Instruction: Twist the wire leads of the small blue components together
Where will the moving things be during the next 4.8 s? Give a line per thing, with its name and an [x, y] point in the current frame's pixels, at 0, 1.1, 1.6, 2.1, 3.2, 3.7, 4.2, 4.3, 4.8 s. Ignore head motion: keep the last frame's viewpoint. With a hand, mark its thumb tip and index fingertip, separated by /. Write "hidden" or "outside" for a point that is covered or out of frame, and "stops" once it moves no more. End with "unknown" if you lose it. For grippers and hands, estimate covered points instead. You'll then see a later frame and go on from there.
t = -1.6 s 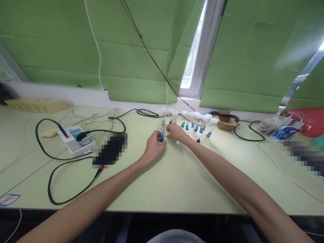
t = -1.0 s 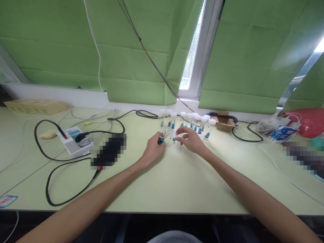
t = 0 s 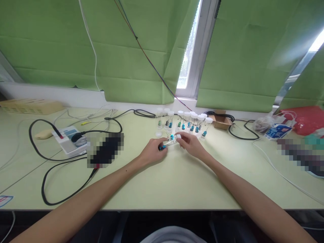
clear vial holding a blue component: [168, 144] [171, 148] stops
white vial cap: [178, 137] [183, 143] [183, 143] hidden hidden [182, 140] stops
left hand: [166, 148]/[170, 142] [168, 153]/[172, 147] [168, 153]/[172, 147] [168, 153]/[172, 148] [169, 152]/[171, 148] [170, 152]/[172, 148] [174, 153]/[173, 155] [174, 153]/[172, 155] [173, 153]/[174, 152]
right hand: [177, 139]/[175, 136] [176, 140]/[179, 145] [179, 139]/[182, 146] [180, 139]/[182, 145] [181, 137]/[181, 144] [179, 137]/[181, 145] [176, 141]/[178, 143] [176, 141]/[180, 145] [177, 139]/[181, 144]

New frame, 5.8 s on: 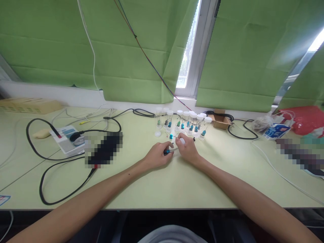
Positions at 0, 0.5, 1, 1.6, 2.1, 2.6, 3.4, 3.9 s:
clear vial holding a blue component: [172, 149] [172, 149] [172, 149] [175, 143] [176, 146] [177, 148] [176, 147] [158, 124]
white vial cap: [182, 141] [182, 141] [183, 140] [181, 132] [185, 136] [185, 138] [186, 138] [159, 112]
left hand: [172, 152]/[173, 151] [172, 152]/[173, 151] [176, 151]/[171, 153] [178, 148]/[175, 148] [177, 151]/[176, 147] [178, 153]/[177, 148] [178, 152]/[176, 146] [162, 130]/[158, 129]
right hand: [177, 138]/[179, 143] [177, 138]/[179, 144] [176, 138]/[178, 139] [176, 137]/[178, 129] [178, 136]/[181, 138] [180, 135]/[182, 141] [178, 136]/[182, 138] [178, 136]/[179, 130]

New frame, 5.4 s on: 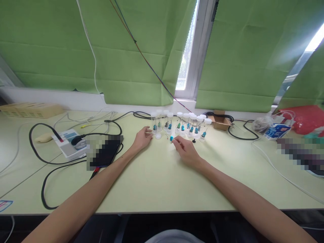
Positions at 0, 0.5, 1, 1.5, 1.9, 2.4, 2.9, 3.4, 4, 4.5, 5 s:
left hand: [152, 135]/[151, 128] [153, 133]/[150, 130] [161, 141]/[162, 136] [163, 143]/[163, 135] [163, 145]/[165, 137] [164, 146]/[166, 139] [163, 144]/[165, 142] [164, 146]/[166, 146] stops
right hand: [174, 141]/[174, 146] [174, 142]/[174, 148] [173, 143]/[173, 150] [171, 146]/[175, 155] [170, 147]/[175, 156] [174, 143]/[178, 150] [180, 141]/[177, 135] [178, 142]/[174, 136] [179, 143]/[175, 138] [178, 142]/[175, 135] [173, 140]/[169, 135]

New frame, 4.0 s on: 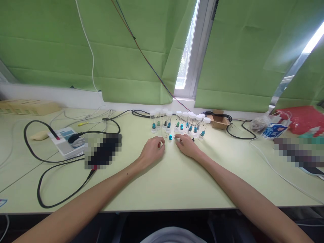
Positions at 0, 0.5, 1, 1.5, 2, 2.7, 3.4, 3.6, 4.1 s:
small blue component with wire leads: [170, 137] [170, 137] [171, 137] [171, 139] [170, 141] [166, 143] stops
right hand: [177, 142]/[174, 137] [177, 141]/[174, 134] [171, 139]/[167, 134] [172, 140]/[168, 138] [170, 142]/[168, 141] [169, 140]/[167, 141] [185, 139]/[183, 140] [183, 139]/[182, 141] [180, 139]/[181, 140]

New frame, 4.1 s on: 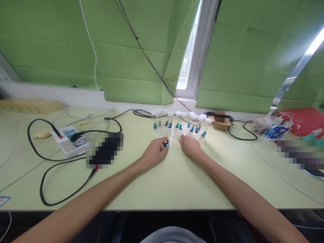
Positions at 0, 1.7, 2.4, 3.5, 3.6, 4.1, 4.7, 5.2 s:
right hand: [181, 139]/[182, 140] [188, 140]/[183, 135] [180, 138]/[177, 136] [177, 138]/[176, 139] [177, 139]/[176, 140] [175, 139]/[174, 140] [178, 138]/[176, 140] [173, 135]/[173, 134]

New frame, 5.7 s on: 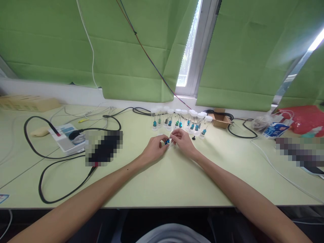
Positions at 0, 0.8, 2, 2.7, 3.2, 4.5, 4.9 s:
right hand: [170, 135]/[173, 135] [171, 133]/[172, 136] [172, 132]/[173, 137] [172, 132]/[173, 137] [171, 132]/[171, 138] [183, 136]/[183, 137] [183, 135]/[183, 137]

